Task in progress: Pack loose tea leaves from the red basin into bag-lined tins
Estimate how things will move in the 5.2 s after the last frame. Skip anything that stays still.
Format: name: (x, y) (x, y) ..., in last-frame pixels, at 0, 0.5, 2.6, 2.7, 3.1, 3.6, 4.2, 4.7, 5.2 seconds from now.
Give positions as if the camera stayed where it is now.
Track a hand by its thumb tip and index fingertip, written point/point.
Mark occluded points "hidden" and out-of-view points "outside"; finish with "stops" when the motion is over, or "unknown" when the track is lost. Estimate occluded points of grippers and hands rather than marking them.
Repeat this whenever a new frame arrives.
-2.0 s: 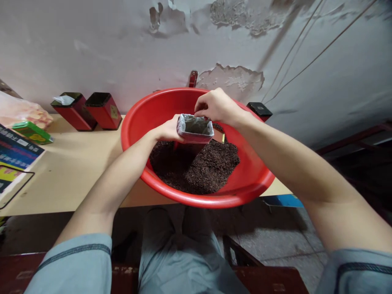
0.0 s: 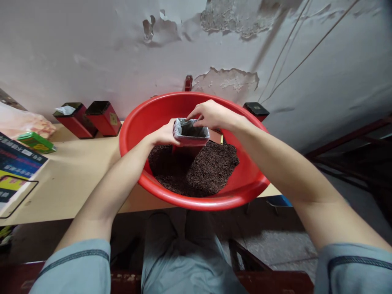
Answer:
red tin lined with a plastic bag: (190, 136) (191, 136) (179, 151) stops
handful of dark tea leaves: hidden hidden (193, 145) (187, 135) (181, 135) hidden hidden hidden (196, 179)
left hand: (183, 146)/(186, 122) (184, 147)/(187, 122) (152, 154)/(158, 145) unknown
right hand: (193, 126)/(187, 122) (192, 192)/(177, 172) (195, 156)/(185, 155) (190, 145)/(181, 142) (181, 139)/(173, 136) (181, 137)/(176, 138) (210, 197)/(188, 191) (187, 197)/(190, 193) (183, 182)/(189, 183)

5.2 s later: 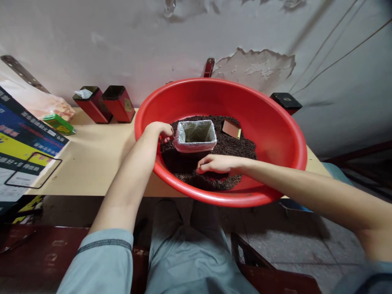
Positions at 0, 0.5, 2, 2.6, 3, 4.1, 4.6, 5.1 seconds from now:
handful of dark tea leaves: (210, 171) (197, 117) (212, 178) (220, 155) (201, 120) hidden hidden hidden
right hand: (196, 173)/(202, 175) (187, 123)/(191, 125) (212, 189)/(205, 176) (217, 164)/(206, 160) (199, 127)/(190, 122) (211, 185)/(213, 161) (214, 195)/(207, 176) unknown

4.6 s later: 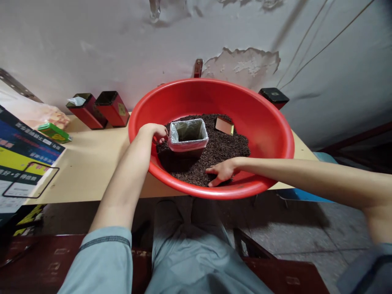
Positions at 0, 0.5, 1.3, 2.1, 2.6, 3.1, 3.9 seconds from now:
handful of dark tea leaves: hidden hidden (188, 116) hidden hidden (212, 157) (187, 118)

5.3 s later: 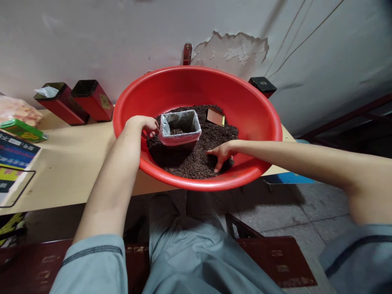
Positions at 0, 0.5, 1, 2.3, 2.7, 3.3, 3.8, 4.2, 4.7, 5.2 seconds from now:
handful of dark tea leaves: hidden (207, 150) (200, 106) hidden hidden (199, 166) (196, 141) (192, 109) (175, 120) hidden
right hand: (216, 175)/(205, 154) (210, 163)/(200, 155) (193, 125)/(188, 114) (189, 172)/(195, 149) (198, 180)/(194, 155) (200, 179)/(190, 162) unknown

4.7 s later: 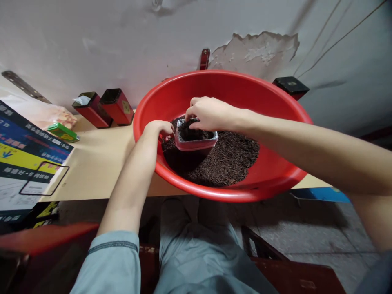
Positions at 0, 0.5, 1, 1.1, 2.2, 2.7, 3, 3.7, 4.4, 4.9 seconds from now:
handful of dark tea leaves: (191, 125) hidden hidden hidden (224, 156) (214, 113) (196, 120) (206, 138) (218, 157) (189, 127)
left hand: (170, 140)/(175, 138) (172, 141)/(175, 139) (174, 141)/(177, 139) (175, 141)/(178, 138) (171, 139)/(175, 139) (170, 139)/(175, 139) (170, 140)/(174, 139) (171, 139)/(176, 139) (192, 115)/(189, 121) (186, 112)/(187, 120)
right hand: (189, 127)/(186, 122) (223, 137)/(220, 131) (202, 177)/(209, 153) (203, 179)/(210, 155) (222, 165)/(218, 160) (209, 127)/(207, 120) (190, 124)/(189, 120) unknown

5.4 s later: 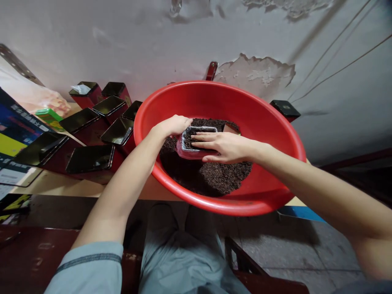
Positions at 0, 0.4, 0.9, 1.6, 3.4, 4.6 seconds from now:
right hand: (198, 160)/(186, 146) (197, 165)/(186, 148) (211, 141)/(200, 148) (200, 139)/(189, 144) (226, 143)/(223, 141) (214, 181)/(211, 162)

